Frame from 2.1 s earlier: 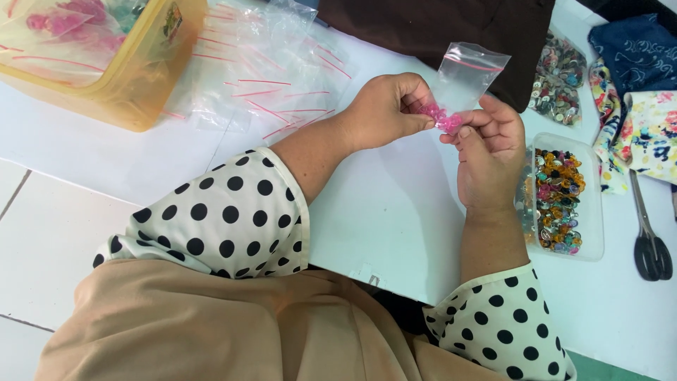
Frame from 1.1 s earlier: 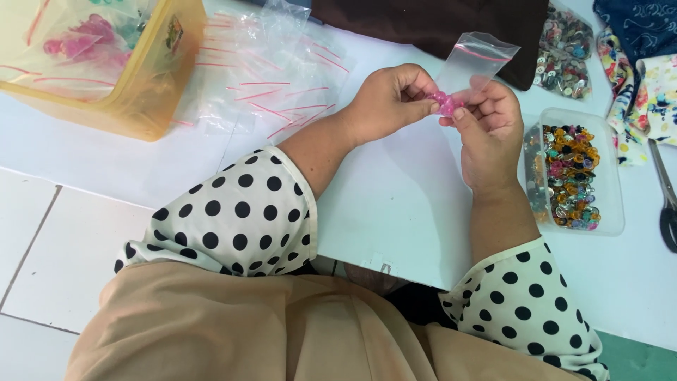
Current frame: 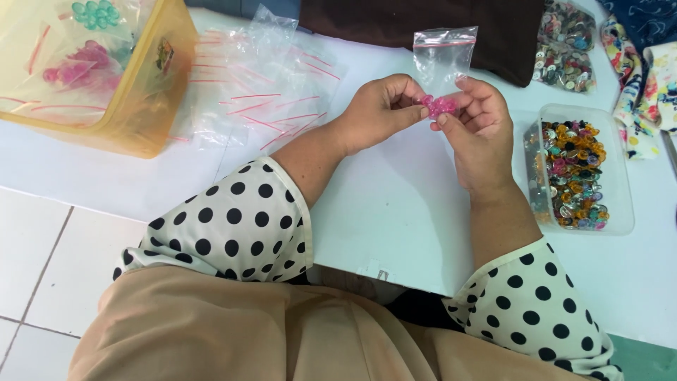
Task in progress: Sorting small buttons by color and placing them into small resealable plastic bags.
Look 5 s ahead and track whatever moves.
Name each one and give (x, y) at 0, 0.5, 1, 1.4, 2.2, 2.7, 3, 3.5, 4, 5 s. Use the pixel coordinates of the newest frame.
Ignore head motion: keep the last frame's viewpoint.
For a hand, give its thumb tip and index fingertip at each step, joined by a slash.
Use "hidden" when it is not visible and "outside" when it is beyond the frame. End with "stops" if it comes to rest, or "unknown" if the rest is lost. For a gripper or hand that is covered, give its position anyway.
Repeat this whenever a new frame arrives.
small zip bag of pink buttons: (442, 76) (450, 88) (442, 113) (442, 116) (438, 150) (436, 149) (433, 153) (421, 153) (92, 13) (74, 69)
left hand: (423, 112)/(424, 109) (424, 110)/(425, 104) (413, 115)/(416, 109) (418, 113)/(421, 112) (413, 120)/(417, 119) (414, 116)/(418, 115) (417, 115)/(424, 111) (370, 134)/(381, 144) outside (363, 278)/(420, 226)
right hand: (438, 117)/(458, 85) (438, 116)/(458, 85) (450, 115)/(462, 94) (439, 123)/(455, 106) (439, 130)/(449, 124) (442, 131)/(449, 127) (454, 121)/(459, 119) (428, 137)/(422, 127) (72, 7)/outside outside/(157, 288)

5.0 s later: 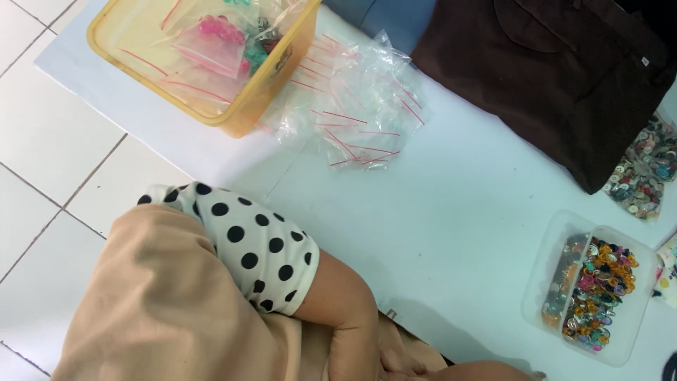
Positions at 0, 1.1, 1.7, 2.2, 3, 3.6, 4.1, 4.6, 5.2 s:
left hand: (404, 347)/(465, 324) (405, 218)/(418, 199) (521, 344)/(567, 339) (515, 325)/(551, 324) (521, 321)/(553, 324) (528, 320)/(552, 324) (526, 322)/(558, 318) (541, 294)/(554, 288) (541, 297)/(551, 296)
right hand: outside/(264, 315) (470, 271)/(465, 256) (647, 299)/(655, 279) (654, 295)/(650, 276) (587, 283)/(583, 272) (604, 286)/(597, 276) (605, 286)/(601, 271) (557, 296)/(570, 272) (559, 279)/(570, 268)

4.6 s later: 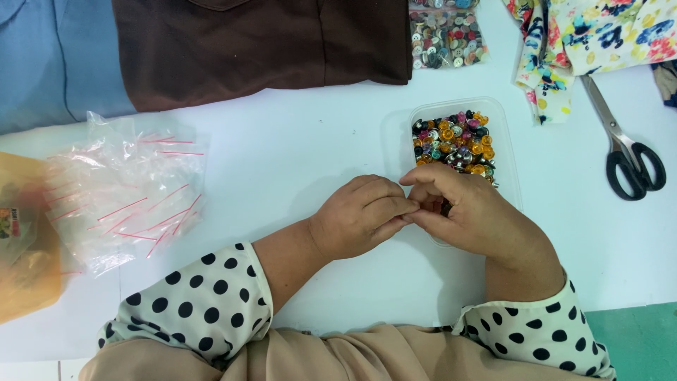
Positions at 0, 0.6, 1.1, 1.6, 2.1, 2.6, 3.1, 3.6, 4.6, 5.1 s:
left hand: (409, 218)/(411, 206) (407, 222)/(414, 215) (412, 235)/(420, 232) (417, 238)/(414, 233) (420, 240)/(417, 236) (312, 229)/(307, 225) (309, 231)/(303, 220) (303, 223)/(301, 209) (461, 178)/(459, 179) (456, 161)/(455, 167)
right hand: (411, 216)/(403, 187) (423, 187)/(424, 170) (480, 139)/(461, 121) (484, 136)/(471, 133) (482, 141)/(477, 134) (357, 205)/(350, 200) (305, 223)/(306, 214) (476, 130)/(472, 112) (490, 121)/(486, 123) (474, 122)/(472, 122)

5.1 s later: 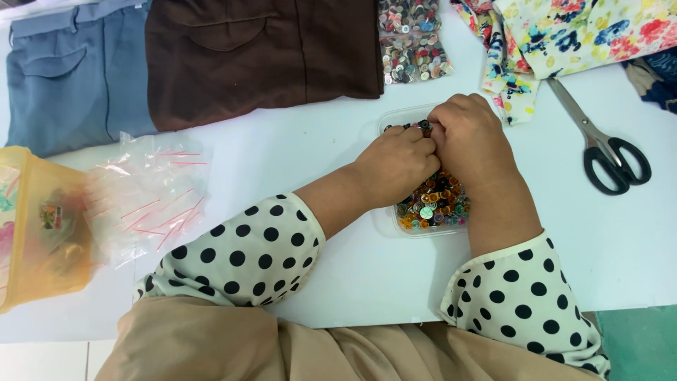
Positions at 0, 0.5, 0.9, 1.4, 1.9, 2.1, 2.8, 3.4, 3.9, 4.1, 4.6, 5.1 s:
left hand: (425, 161)/(424, 166) (375, 163)/(376, 167) (281, 199)/(278, 198) (285, 211)/(289, 205) (281, 211)/(280, 200) (284, 211)/(283, 201) (402, 214)/(400, 219) (457, 216)/(458, 214) (427, 190)/(423, 194) (409, 192)/(402, 192) (396, 197)/(401, 190) (352, 186)/(350, 182)
right hand: (438, 124)/(436, 124) (440, 114)/(435, 113) (292, 216)/(291, 221) (283, 209)/(282, 209) (319, 210)/(315, 205) (408, 155)/(402, 150) (441, 174)/(422, 152) (486, 203)/(479, 185) (480, 187)/(474, 171) (460, 213)/(460, 205) (449, 209)/(457, 209) (389, 173)/(385, 166)

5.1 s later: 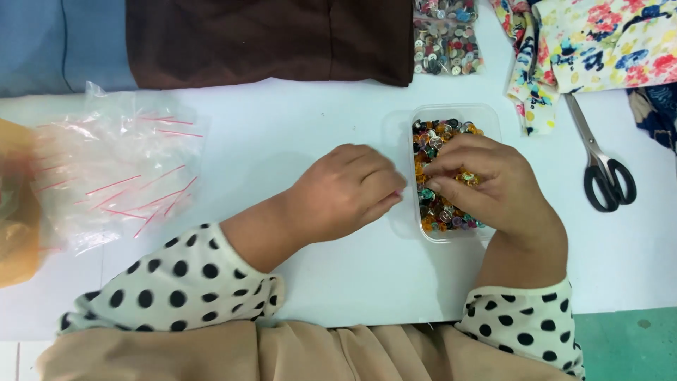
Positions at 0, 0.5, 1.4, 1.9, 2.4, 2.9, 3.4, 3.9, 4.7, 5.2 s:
pink button: hidden (301, 167) (275, 200) (278, 201) stops
pink button: hidden hidden (339, 201) (318, 206) (324, 202) stops
left hand: (397, 189)/(395, 183) (305, 171)/(299, 160) (277, 202)/(275, 194) (287, 213)/(282, 200) (281, 203)/(282, 186) (281, 203)/(284, 188) (286, 204)/(288, 189) (377, 231)/(386, 221) (443, 212)/(433, 204) (477, 192)/(470, 198)
right hand: (434, 177)/(430, 169) (460, 152)/(456, 144) (333, 199)/(332, 188) (314, 207)/(317, 199) (450, 140)/(444, 126) (452, 146)/(434, 137) (442, 165)/(443, 143) (520, 195)/(487, 190) (478, 200)/(481, 198) (476, 206)/(479, 206)

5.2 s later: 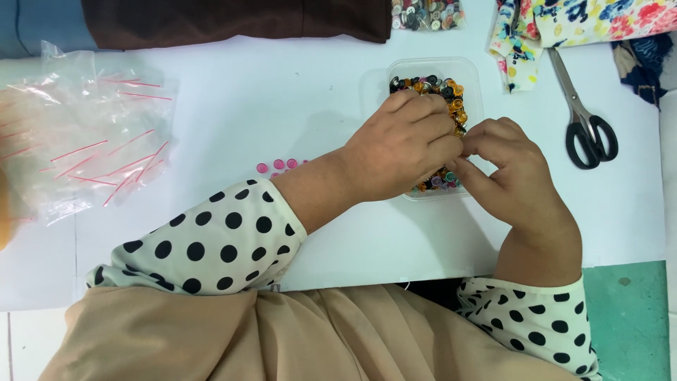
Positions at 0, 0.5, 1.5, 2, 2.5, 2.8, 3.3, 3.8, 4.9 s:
pink button: (303, 165) (303, 165) (303, 165) (303, 165) (303, 165) (303, 165) (303, 165) (293, 164) (286, 163)
pink button: hidden (342, 173) (241, 186) (248, 142) (268, 154) hidden hidden hidden hidden
pink button: hidden hidden hidden (332, 141) (289, 149) (297, 153) (300, 159) (294, 161) (293, 159)
left hand: (452, 140)/(446, 148) (339, 156)/(330, 166) (242, 184)/(234, 181) (252, 146)/(241, 140) (260, 157)/(262, 147) (255, 156)/(263, 156) (243, 159)/(261, 156) (259, 181)/(265, 160) (254, 178)/(257, 162)
right hand: (454, 159)/(457, 159) (450, 165)/(433, 164) (428, 182)/(427, 177) (335, 140)/(333, 131) (290, 147)/(287, 145) (305, 149)/(294, 147) (300, 169)/(281, 145) (296, 167)/(272, 150) (295, 160)/(275, 150)

